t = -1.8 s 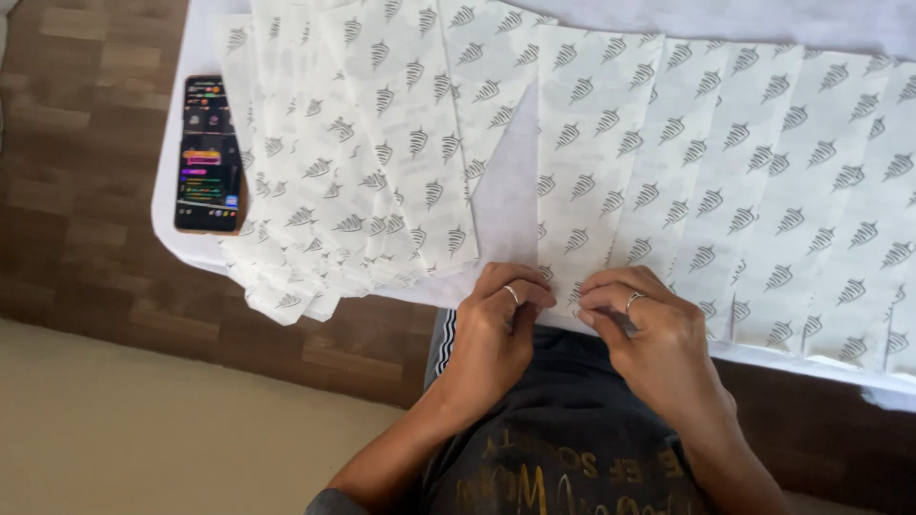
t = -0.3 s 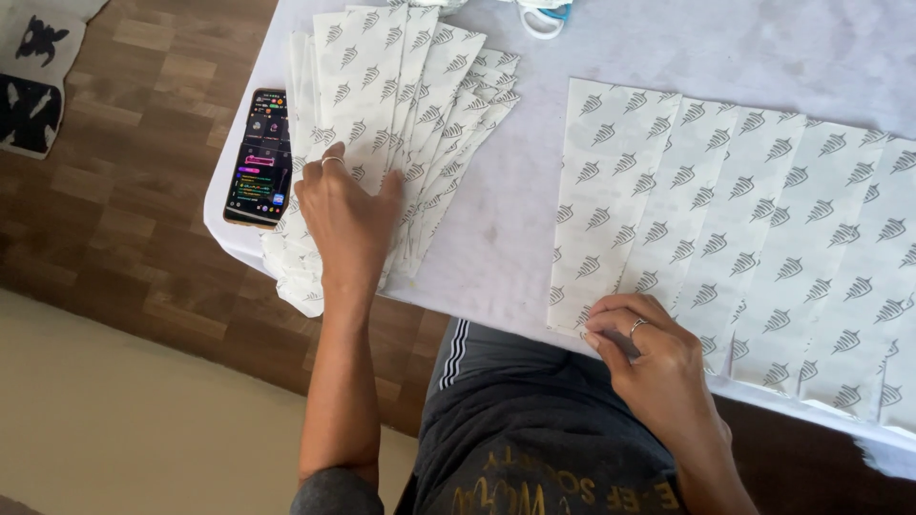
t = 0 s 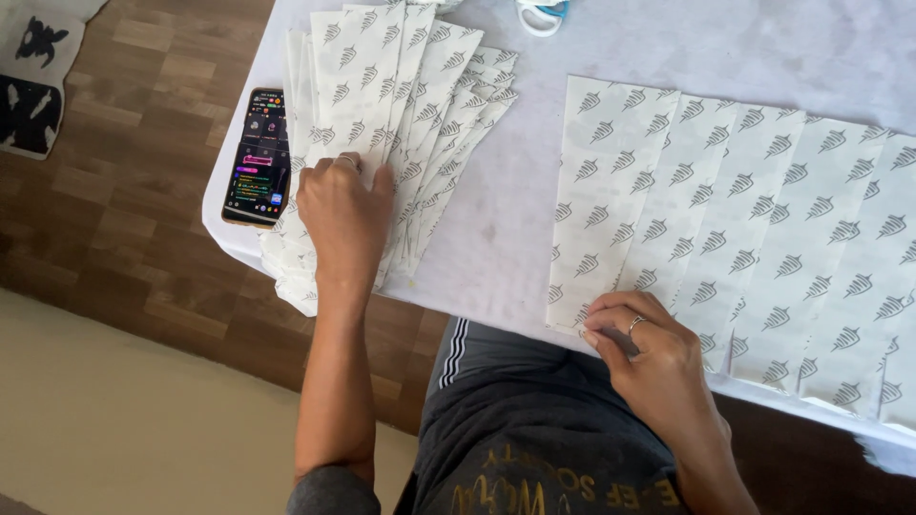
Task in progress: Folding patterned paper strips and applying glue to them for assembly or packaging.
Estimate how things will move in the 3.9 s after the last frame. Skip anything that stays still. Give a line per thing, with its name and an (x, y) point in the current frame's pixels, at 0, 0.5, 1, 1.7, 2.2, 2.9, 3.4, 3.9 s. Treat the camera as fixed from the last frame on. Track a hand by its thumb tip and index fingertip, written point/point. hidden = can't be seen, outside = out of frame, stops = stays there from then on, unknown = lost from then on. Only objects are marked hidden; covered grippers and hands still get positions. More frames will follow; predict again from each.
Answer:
leaf-patterned white paper strip: (352, 119) (344, 126) (522, 150) (549, 184) stops
left hand: (380, 171)/(359, 186) (339, 165)/(341, 201) (503, 245)/(520, 252) (514, 337)/(510, 295) (498, 318)/(499, 300) (499, 317)/(499, 293) (501, 312)/(494, 306) (497, 311)/(498, 309)
right hand: (591, 329)/(589, 330) (591, 330)/(588, 331) (593, 332)/(589, 333) (589, 327)/(585, 325) (517, 321)/(521, 305) (518, 309)/(515, 298) (526, 306)/(521, 301) (514, 315)/(518, 310)

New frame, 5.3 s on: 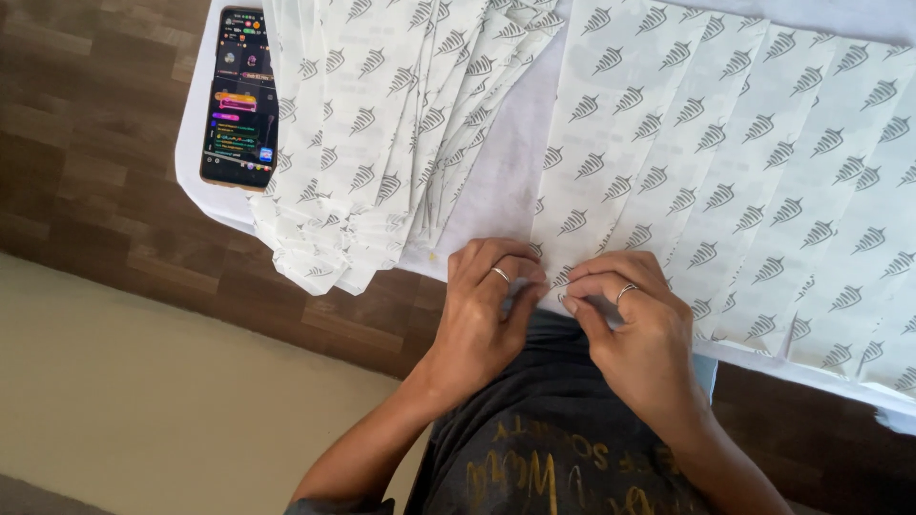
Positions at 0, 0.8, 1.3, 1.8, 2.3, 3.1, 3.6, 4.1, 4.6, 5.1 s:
leaf-patterned white paper strip: (366, 97) (363, 55) (530, 112) (544, 116) (535, 125) stops
left hand: (541, 281)/(541, 280) (354, 146)/(346, 116) (501, 207)/(479, 197) (512, 218)/(459, 185) (476, 282)/(473, 269) (472, 279)/(475, 260) (476, 280)/(476, 255) (470, 277)/(471, 260) (474, 281)/(468, 267) (471, 278)/(468, 270)
right hand: (567, 290)/(573, 295) (575, 296)/(571, 303) (574, 296)/(569, 304) (573, 294)/(571, 304) (513, 289)/(516, 275) (502, 273)/(494, 266) (487, 275)/(492, 259) (499, 275)/(494, 263) (496, 274)/(486, 259) (476, 284)/(484, 268)

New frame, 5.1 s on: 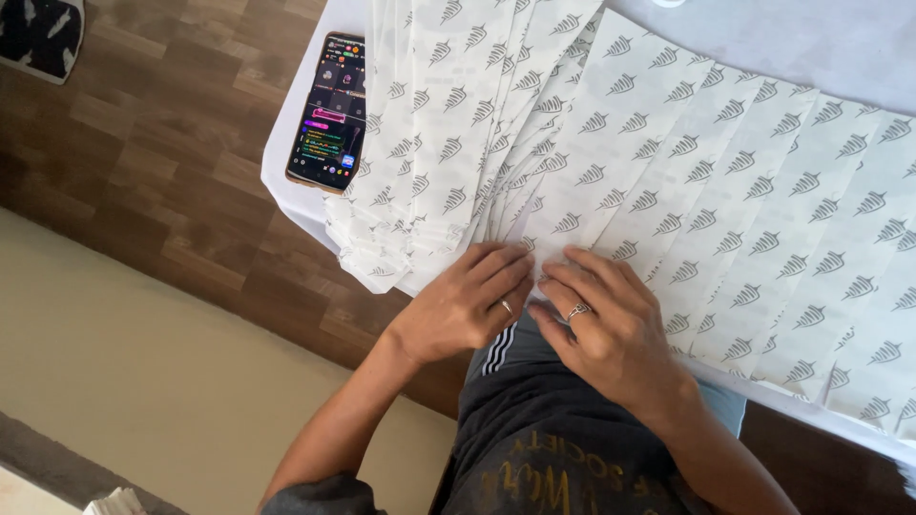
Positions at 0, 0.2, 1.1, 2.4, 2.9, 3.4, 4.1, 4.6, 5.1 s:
leaf-patterned white paper strip: (594, 160) (595, 159) (594, 161) (572, 148) stops
right hand: (532, 298)/(543, 283) (540, 296)/(541, 291) (544, 284)/(555, 294) (886, 325)/outside outside outside outside outside outside

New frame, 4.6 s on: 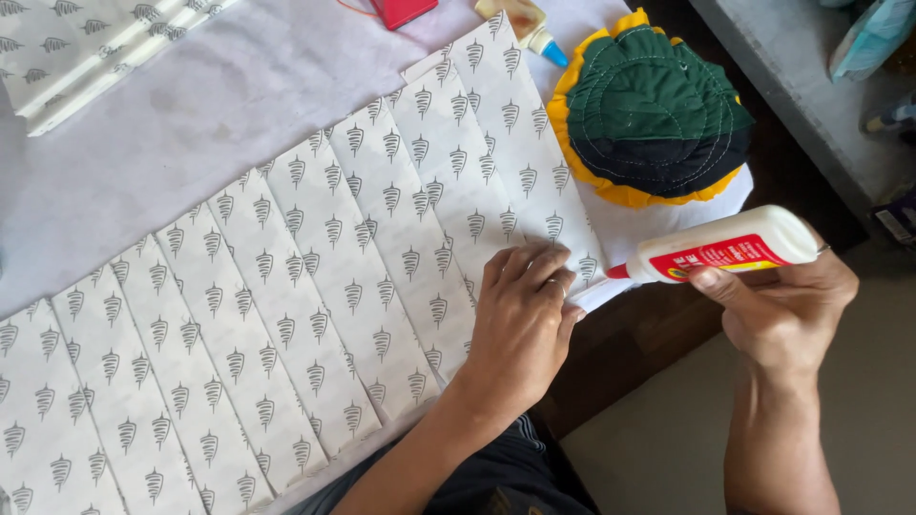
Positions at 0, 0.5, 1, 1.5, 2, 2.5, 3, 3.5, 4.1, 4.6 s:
white glue bottle with red label and nozzle: (719, 250) (721, 252) (668, 272) (669, 263) (724, 258) (612, 306) (652, 295) (647, 291) (551, 337) (562, 330)
left hand: (578, 313)/(571, 277) (581, 304)/(572, 280) (550, 289)/(571, 278) (544, 288)/(570, 274) (506, 311)/(526, 300) (532, 360)/(520, 316) (516, 326)/(519, 313) (488, 333)/(513, 308) (473, 389)/(458, 356) (460, 372)/(456, 353)
right hand: (687, 268)/(717, 259) (699, 269)/(723, 257) (654, 288)/(681, 276) (665, 283)/(685, 259) (718, 278)/(736, 251) (606, 324)/(625, 291) (650, 313)/(671, 287) (651, 308)/(668, 290) (558, 357)/(572, 313) (575, 348)/(589, 312)

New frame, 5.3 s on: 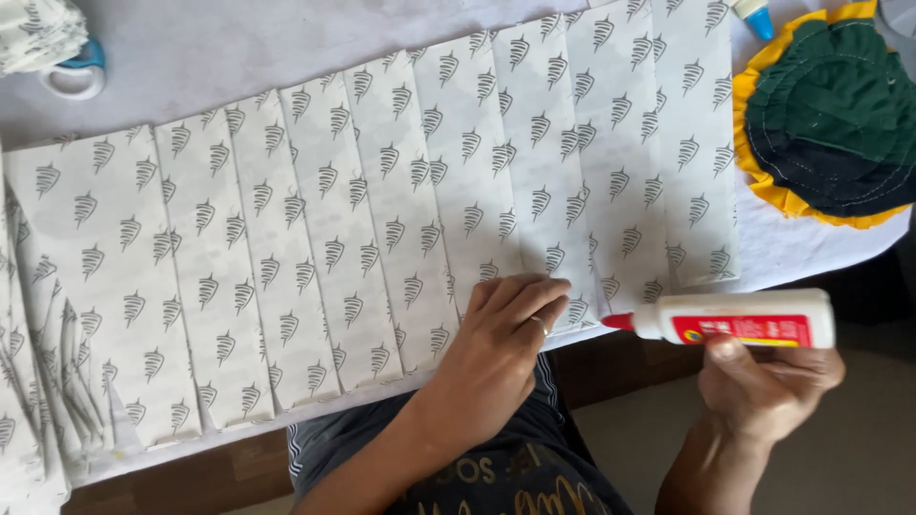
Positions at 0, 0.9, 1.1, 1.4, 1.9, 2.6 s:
white glue bottle with red label and nozzle: (733, 320) (602, 328) (662, 329) (582, 334) (630, 328) (526, 335)
left hand: (520, 325)/(557, 306) (504, 352)/(491, 329) (496, 335)/(492, 326) (466, 328)/(489, 327) (415, 339)/(419, 348) (430, 373)/(419, 352)
right hand: (720, 331)/(735, 342) (588, 350)/(610, 316) (642, 348)/(671, 320) (573, 354)/(596, 316) (621, 348)/(645, 319) (511, 358)/(531, 322)

